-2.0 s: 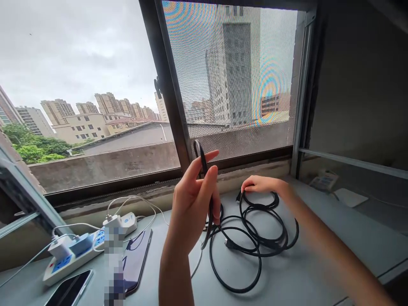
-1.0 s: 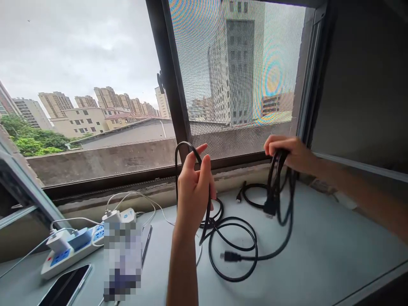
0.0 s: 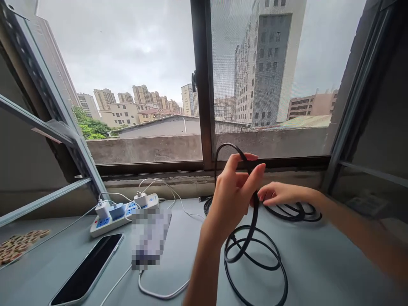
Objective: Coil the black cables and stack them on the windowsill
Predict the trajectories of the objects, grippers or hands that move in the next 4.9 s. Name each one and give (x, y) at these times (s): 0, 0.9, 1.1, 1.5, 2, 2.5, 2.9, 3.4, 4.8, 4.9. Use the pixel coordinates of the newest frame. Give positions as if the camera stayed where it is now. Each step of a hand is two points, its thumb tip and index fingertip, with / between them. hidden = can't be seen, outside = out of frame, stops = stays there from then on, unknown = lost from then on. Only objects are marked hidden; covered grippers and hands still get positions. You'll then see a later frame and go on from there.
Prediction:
black HDMI cable: (249, 234) (275, 244) (260, 226) (244, 221) (243, 210) (243, 196) (243, 204) (234, 216) (231, 207) (230, 210)
left hand: (264, 167)/(258, 163) (211, 149)/(219, 137) (210, 152)/(239, 156) (217, 172)/(241, 173) (201, 207)/(219, 187) (146, 153)/(165, 161) (161, 148)/(173, 148) (141, 149)/(151, 146) (131, 159)/(148, 150) (134, 158)/(148, 150)
right hand: (267, 216)/(260, 214) (280, 193)/(278, 200) (262, 174)/(263, 181) (253, 168)/(250, 168) (256, 158)/(259, 164) (277, 148)/(266, 163) (275, 152)/(260, 164) (256, 186)/(243, 172) (270, 165)/(267, 177) (264, 169)/(259, 183)

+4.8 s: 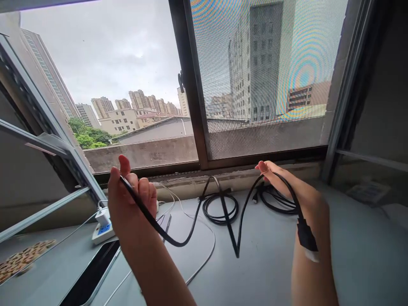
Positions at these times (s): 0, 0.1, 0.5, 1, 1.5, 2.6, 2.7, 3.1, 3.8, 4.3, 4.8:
black HDMI cable: (220, 208) (220, 211) (204, 195) (198, 192) (212, 181) (237, 175) (238, 173) (234, 173) (248, 185) (249, 165) (231, 162)
left hand: (115, 169)/(130, 158) (117, 168)/(131, 158) (119, 167)/(134, 157) (150, 159)/(161, 158) (185, 161)/(194, 201) (224, 167)/(213, 152) (225, 165)/(220, 157) (212, 158)/(209, 180) (233, 170)/(232, 182) (239, 171)/(250, 183) (207, 157)/(218, 165)
right hand: (260, 162)/(259, 174) (254, 166)/(253, 180) (241, 161)/(228, 159) (207, 185)/(209, 164) (215, 181)/(213, 154) (248, 160)/(244, 147) (249, 160)/(245, 148) (239, 166)/(244, 139) (246, 163)/(242, 148) (252, 154)/(260, 138) (234, 154)/(250, 132)

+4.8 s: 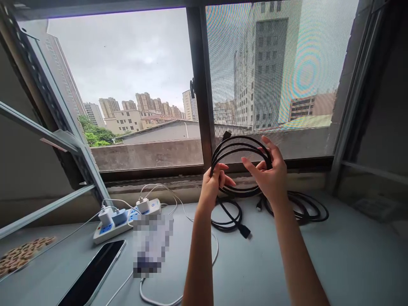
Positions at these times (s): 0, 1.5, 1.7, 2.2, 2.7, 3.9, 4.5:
black HDMI cable: (241, 167) (240, 180) (240, 181) (239, 182) (233, 180) (233, 175) (224, 169)
left hand: (218, 160)/(227, 168) (221, 160)/(229, 169) (220, 161)/(224, 158) (229, 160)/(228, 169) (224, 161)/(220, 168) (214, 155)/(212, 176) (195, 155)/(196, 179)
right hand: (245, 159)/(261, 138) (245, 159)/(241, 155) (240, 162)/(239, 155) (239, 160)/(240, 153) (234, 164)/(239, 161) (245, 155)/(244, 160) (239, 157)/(239, 168)

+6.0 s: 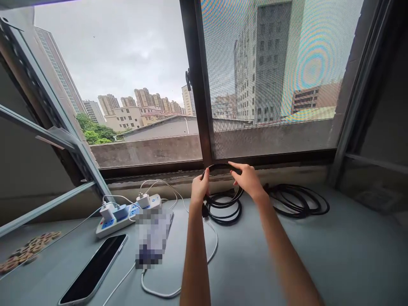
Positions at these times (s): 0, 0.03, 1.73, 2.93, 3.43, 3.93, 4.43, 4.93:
black HDMI cable: (223, 185) (223, 188) (223, 208) stops
black HDMI cable: (298, 200) (298, 200) (298, 199) (273, 184) (238, 196) (226, 210) (186, 194) (195, 194)
left hand: (209, 169)/(209, 182) (211, 173)/(210, 184) (193, 164)/(196, 167) (234, 161)/(240, 173) (228, 151)/(239, 170) (217, 154)/(231, 159) (210, 150)/(205, 168) (208, 145)/(211, 176)
right hand: (232, 173)/(227, 165) (232, 176)/(228, 168) (269, 183)/(272, 180) (264, 147)/(270, 135) (238, 152)/(238, 140) (242, 156)/(235, 150) (205, 250)/(217, 235) (211, 208)/(220, 205)

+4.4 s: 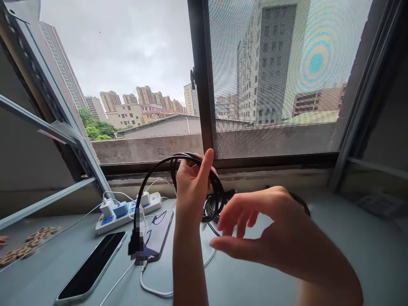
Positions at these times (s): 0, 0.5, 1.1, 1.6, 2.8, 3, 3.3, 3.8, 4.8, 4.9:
black HDMI cable: (194, 191) (201, 193) (205, 193) (216, 197) (236, 174) (239, 179) (247, 182) (251, 178) (222, 181) (222, 181)
left hand: (215, 149)/(209, 166) (214, 143)/(216, 175) (210, 154)/(212, 167) (221, 159)/(232, 158) (139, 154)/(167, 163) (116, 160)/(151, 168) (99, 172)/(143, 174) (75, 179)/(134, 179) (137, 158)/(159, 165) (141, 154)/(163, 165)
right hand: (211, 249)/(221, 234) (216, 207)/(224, 204) (213, 190)/(221, 204) (214, 176)/(212, 184) (262, 154)/(255, 152) (272, 154)/(266, 153) (281, 155)/(275, 155) (284, 155)/(276, 160) (262, 171)/(254, 165) (258, 173)/(248, 166)

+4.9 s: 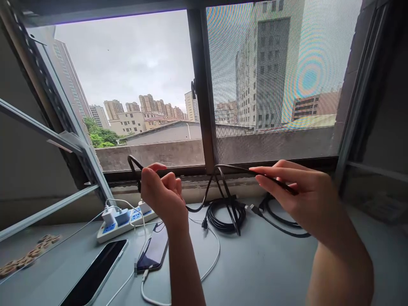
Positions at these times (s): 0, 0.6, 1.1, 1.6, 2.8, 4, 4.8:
black HDMI cable: (223, 187) (225, 189) (227, 194) (226, 197) (216, 222) (255, 215) (253, 196)
left hand: (147, 162)/(167, 172) (155, 166)/(175, 178) (159, 164)/(182, 177) (155, 169)/(174, 174) (122, 172)/(146, 179) (237, 168)/(234, 204) (223, 163)/(215, 191)
right hand: (257, 179)/(248, 172) (264, 186)/(254, 182) (248, 199)/(239, 201) (257, 216)/(244, 220) (227, 200)/(231, 179) (244, 193)/(235, 165) (261, 170)/(264, 154)

